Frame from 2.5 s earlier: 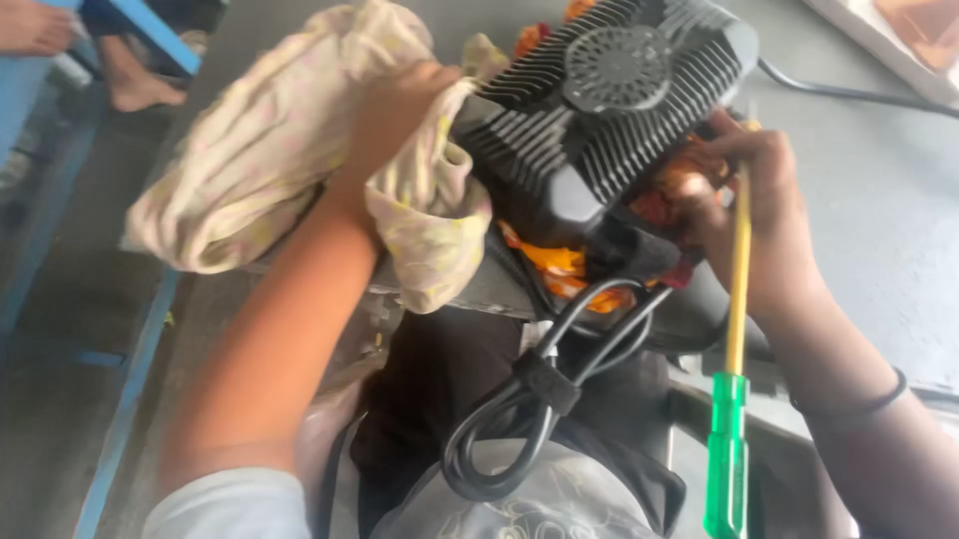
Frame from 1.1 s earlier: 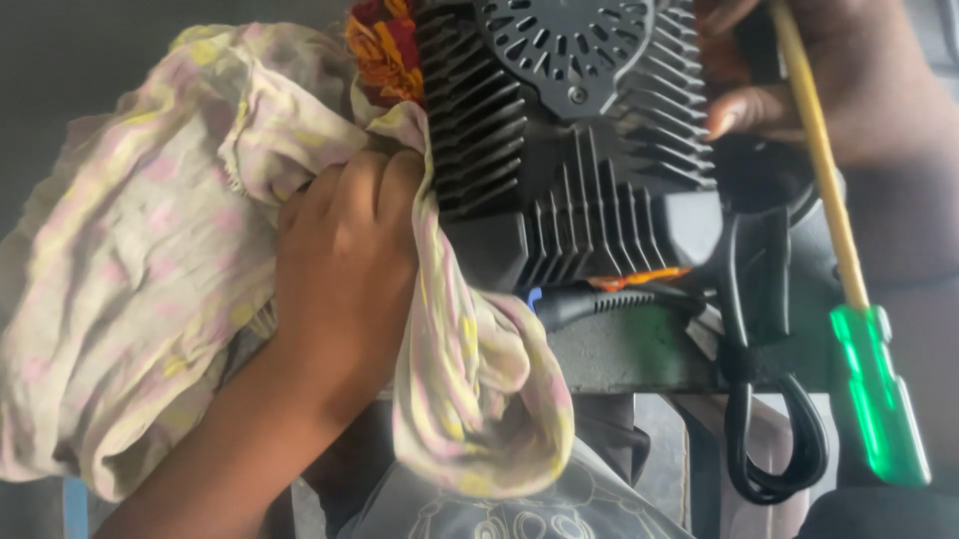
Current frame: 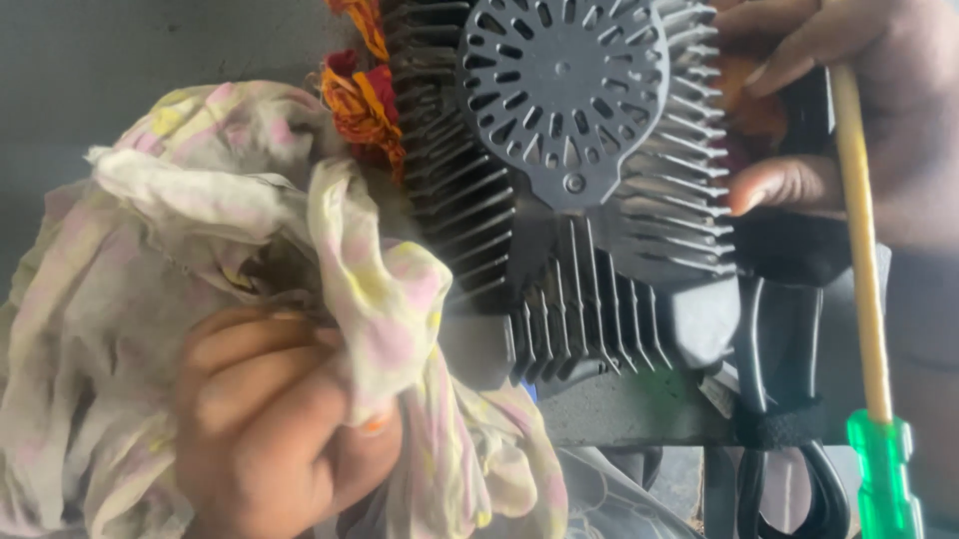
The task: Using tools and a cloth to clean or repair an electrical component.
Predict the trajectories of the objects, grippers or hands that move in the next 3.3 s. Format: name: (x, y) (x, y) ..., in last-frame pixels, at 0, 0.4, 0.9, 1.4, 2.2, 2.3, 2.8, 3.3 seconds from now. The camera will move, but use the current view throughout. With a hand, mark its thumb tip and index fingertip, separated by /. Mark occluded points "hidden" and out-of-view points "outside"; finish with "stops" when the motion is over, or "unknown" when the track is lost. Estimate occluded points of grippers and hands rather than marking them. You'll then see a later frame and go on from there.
cream cloth with pink and yellow spots: (255, 292) (294, 446) (296, 520) (283, 525) (289, 493) (293, 490) (264, 484) (302, 536)
green-handled screwdriver with yellow shaft: (866, 292) (891, 346) outside outside outside outside outside outside
black finned charger with cables: (566, 157) (536, 78) (492, 54) stops
left hand: (365, 357)/(341, 338) (744, 406)/(725, 372) (674, 393)/(641, 351) (659, 381)/(658, 350) (655, 398)/(620, 329) (659, 400)/(624, 331) (648, 386)/(649, 317) (646, 398)/(696, 395)
right hand: (735, 190)/(773, 60) (756, 180)/(791, 43) outside unknown

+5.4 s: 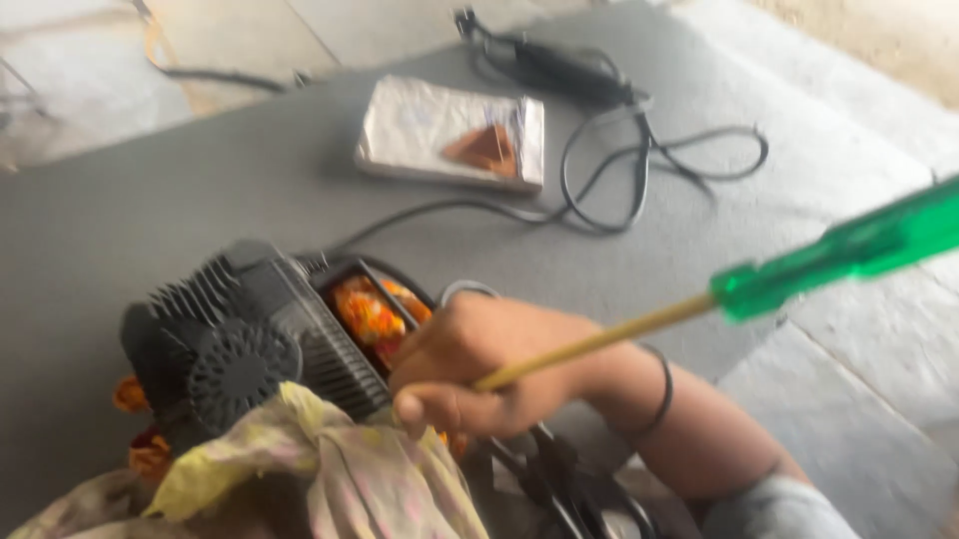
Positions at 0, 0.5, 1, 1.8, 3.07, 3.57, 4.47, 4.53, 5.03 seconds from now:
cream cloth with pink and yellow spots: hidden hidden hidden (228, 415) outside outside outside outside outside
green-handled screwdriver with yellow shaft: (704, 304) (634, 355) (568, 405) (637, 427) (615, 358) (455, 501) (557, 410) (575, 408) (541, 427)
right hand: (402, 406)/(436, 420) (393, 416)/(419, 414) (406, 411)/(406, 408) (409, 430)/(413, 427) (548, 336)/(544, 345) outside/(415, 467) (472, 383)/(504, 374) (486, 376)/(505, 382) (436, 376)/(479, 356)

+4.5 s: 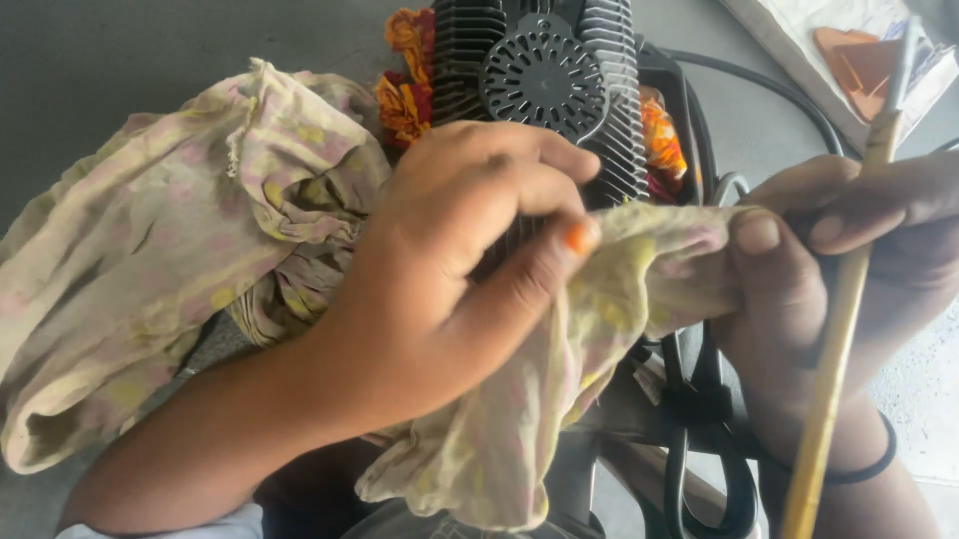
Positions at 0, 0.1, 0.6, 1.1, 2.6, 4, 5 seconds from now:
cream cloth with pink and yellow spots: (322, 269) (320, 271) (316, 270) (316, 283) (338, 296) (255, 296) (235, 269)
green-handled screwdriver with yellow shaft: (842, 314) (853, 324) (842, 320) (803, 404) hidden (742, 318) (800, 147)
left hand: (590, 247)/(570, 218) (574, 225)/(563, 204) (554, 234)/(523, 253) (464, 401)/(430, 381) (514, 383)/(506, 378) (495, 307)/(507, 253) (523, 284)/(516, 243)
right hand: (750, 232)/(777, 245) (758, 236)/(757, 255) (744, 199)/(801, 207) (706, 296)/(721, 283) (814, 303)/(809, 316) (667, 324)/(646, 308) (830, 52)/(736, 112)

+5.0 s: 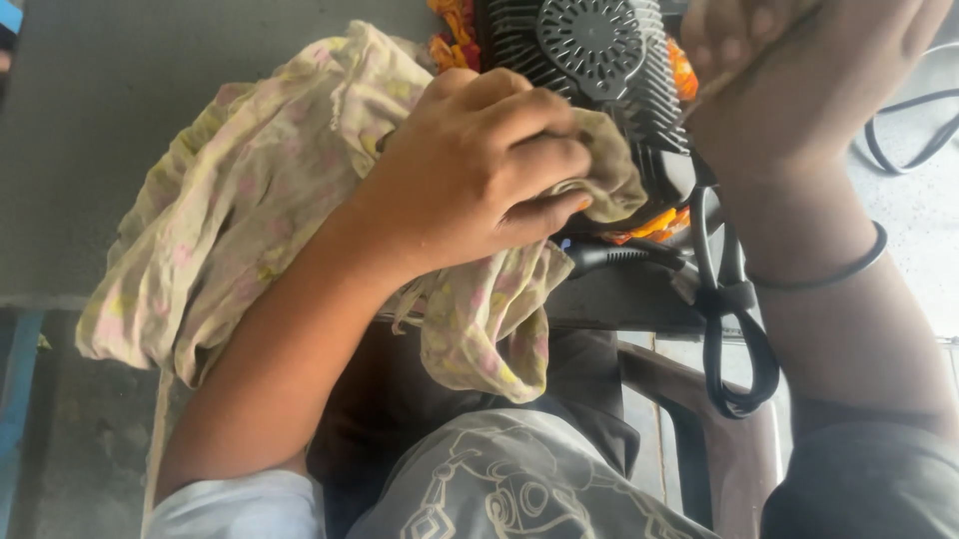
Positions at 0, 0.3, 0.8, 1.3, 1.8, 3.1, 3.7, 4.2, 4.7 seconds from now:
cream cloth with pink and yellow spots: (322, 202) (330, 174) (423, 238) (411, 247) (397, 233) (418, 239) (411, 230) stops
green-handled screwdriver with yellow shaft: (828, 53) (841, 7) outside outside outside outside outside (933, 154) (872, 152)
left hand: (576, 208)/(570, 168) (574, 239)/(556, 206) (547, 159)/(552, 134) (586, 164)/(577, 141) (585, 117)/(588, 94) (605, 141)/(595, 119) (609, 137)/(598, 117) (611, 140)/(597, 116) (607, 143)/(589, 123)
right hand: outside/(763, 36) outside/(782, 64) outside/(707, 39) outside/(776, 24) outside/(764, 41) (865, 33)/(774, 91) (863, 36)/(764, 106) (864, 54)/(756, 127) (828, 56)/(739, 131)

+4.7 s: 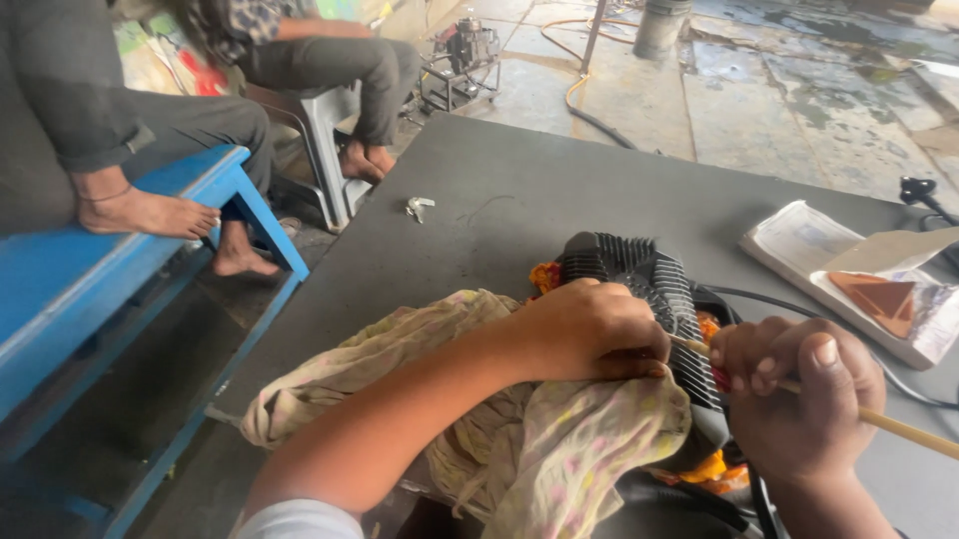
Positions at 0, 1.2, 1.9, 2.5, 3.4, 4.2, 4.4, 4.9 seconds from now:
cream cloth with pink and yellow spots: (502, 412) (497, 416) (496, 414) (469, 395) (464, 414) (460, 410) stops
green-handled screwdriver with yellow shaft: (892, 428) (882, 420) (893, 426) outside (868, 405) (822, 413) (882, 431) (835, 413)
left hand: (664, 378)/(652, 361) (661, 376)/(653, 354) (661, 375)/(652, 349) (649, 375)/(645, 341) (601, 422)/(660, 350) (610, 404)/(642, 361) (619, 362)/(626, 353) (617, 363)/(618, 347)
right hand: (826, 348)/(776, 389) (784, 331)/(748, 371) (789, 328)/(756, 377) (800, 327)/(757, 352) (890, 380)/(850, 391) (912, 405)/(785, 384) (885, 400)/(855, 408) (849, 371)/(795, 394)

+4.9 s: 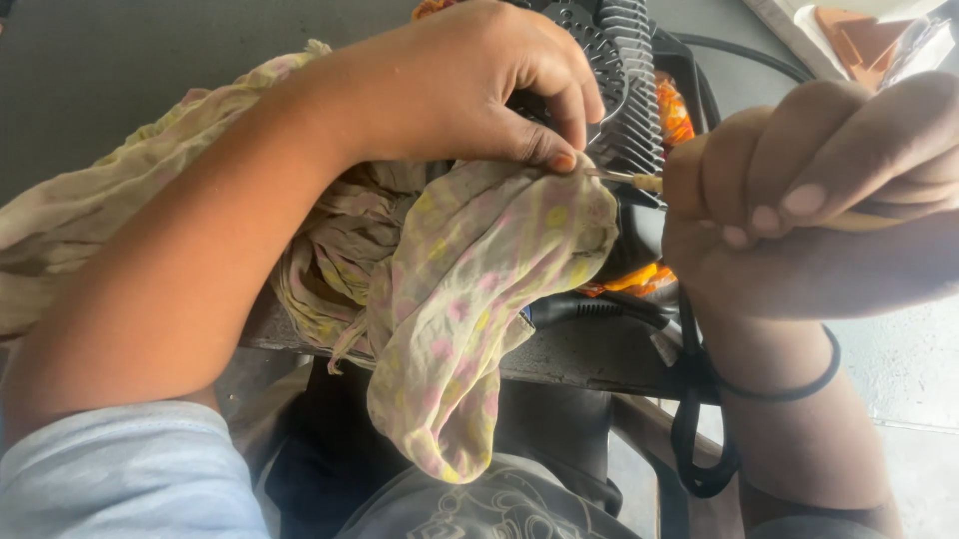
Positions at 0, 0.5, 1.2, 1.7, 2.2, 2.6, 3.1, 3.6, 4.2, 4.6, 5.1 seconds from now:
cream cloth with pink and yellow spots: (360, 247) (365, 242) (372, 246) (372, 246) (372, 246) (384, 260) (385, 253) (397, 250) (387, 254) stops
green-handled screwdriver with yellow shaft: (869, 222) (942, 175) outside outside outside outside outside (847, 21) (860, 27) (843, 21) (795, 33)
left hand: (566, 175)/(566, 150) (588, 189)/(618, 120) outside outside (562, 7)/(490, 30) (577, 167)/(554, 138) (567, 145)/(582, 135) (592, 128)/(599, 92) (586, 103)/(584, 52) (580, 103)/(578, 51) (580, 105)/(575, 59)
right hand: (915, 158)/(814, 200) outside/(778, 207) outside/(694, 83) outside/(679, 27) outside/(795, 92) outside/(796, 113) outside/(759, 111) outside/(718, 102) outside/(696, 131) outside/(684, 134) (757, 1)/(659, 106)

